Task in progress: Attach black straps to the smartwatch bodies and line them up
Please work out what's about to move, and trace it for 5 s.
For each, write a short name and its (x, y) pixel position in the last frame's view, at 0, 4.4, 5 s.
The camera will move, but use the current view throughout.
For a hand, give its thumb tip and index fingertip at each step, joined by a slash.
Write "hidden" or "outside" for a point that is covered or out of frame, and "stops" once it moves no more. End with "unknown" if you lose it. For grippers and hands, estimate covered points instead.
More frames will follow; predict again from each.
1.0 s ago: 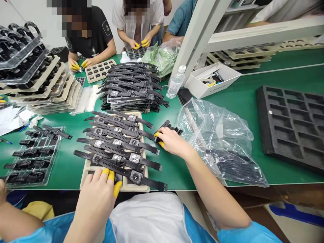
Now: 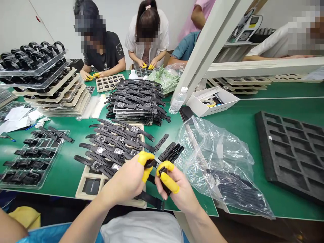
black smartwatch body: (150, 163) (155, 173) (157, 178)
black watch strap: (165, 180) hidden (166, 187)
right hand: (161, 171)/(158, 176) (157, 182)/(155, 181) (162, 174)/(159, 181)

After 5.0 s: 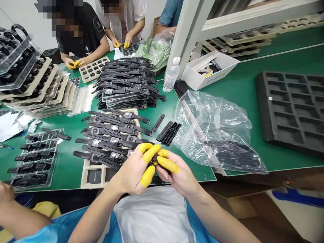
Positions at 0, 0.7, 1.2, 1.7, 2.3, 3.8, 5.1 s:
black smartwatch body: (153, 160) (165, 171) (112, 178) stops
black smartwatch body: (94, 177) (94, 177) hidden hidden hidden (119, 120) (117, 119)
black watch strap: (163, 166) (177, 175) (127, 179) (130, 183) stops
left hand: (153, 167)/(163, 147) (157, 172)/(172, 160) (93, 176)/(102, 176) (90, 175)/(94, 175) (89, 186)/(90, 189) (116, 126)/(127, 110) (119, 125)/(126, 110)
right hand: (158, 156)/(156, 162) (164, 179)/(162, 169) (142, 180)/(139, 185) (152, 150)/(149, 147) (160, 132)/(154, 129) (120, 122)/(123, 127) (123, 120)/(125, 123)

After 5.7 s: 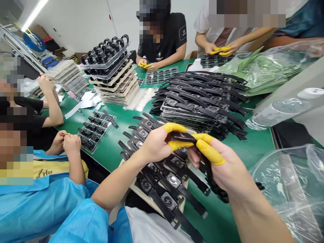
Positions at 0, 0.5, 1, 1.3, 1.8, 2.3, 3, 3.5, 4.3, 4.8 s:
black smartwatch body: (173, 137) (139, 115) (184, 144) (185, 143) (187, 146) (189, 145) (174, 138) (127, 176) (129, 170) (129, 170)
black watch strap: (205, 162) (206, 156) (198, 156) (198, 154) (202, 155) (204, 158) (201, 154) (171, 169) (139, 184) (139, 184)
left hand: (191, 145)/(188, 131) (151, 110)/(146, 111) (177, 145)/(200, 134) (178, 145)/(200, 132) (189, 151)/(201, 138) (189, 153)/(199, 139) (158, 141)/(170, 128) (116, 161)/(116, 165) (112, 174)/(110, 176) (117, 173)/(113, 167)
right hand: (198, 141)/(190, 148) (192, 146)/(192, 152) (188, 146)/(190, 156) (189, 143)/(193, 151) (192, 142)/(199, 155) (192, 143)/(196, 155) (191, 157)/(186, 155) (146, 190)/(144, 194) (228, 141)/(229, 139) (215, 141)/(215, 142)

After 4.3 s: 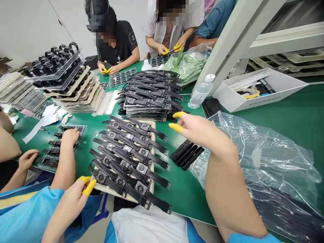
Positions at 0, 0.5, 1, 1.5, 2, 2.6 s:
left hand: (89, 188)/(88, 190) (90, 184)/(89, 180) (76, 181)/(89, 181) (80, 179)/(88, 181) (77, 186)/(88, 182) (84, 179)/(90, 182)
right hand: (172, 125)/(173, 123) (170, 127)/(171, 128) (165, 119)/(165, 118) (166, 120)/(166, 117) (168, 119)/(169, 116) (169, 117)/(166, 115)

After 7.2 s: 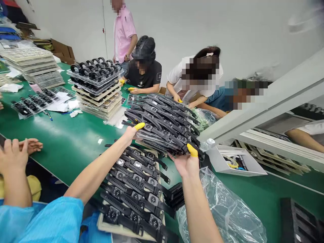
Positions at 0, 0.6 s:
stack of clear trays of black watches: (162, 123) (108, 139)
left hand: (57, 121)/(72, 130) (74, 170)/(78, 156)
right hand: (186, 145)/(183, 141) (146, 162)/(144, 155)

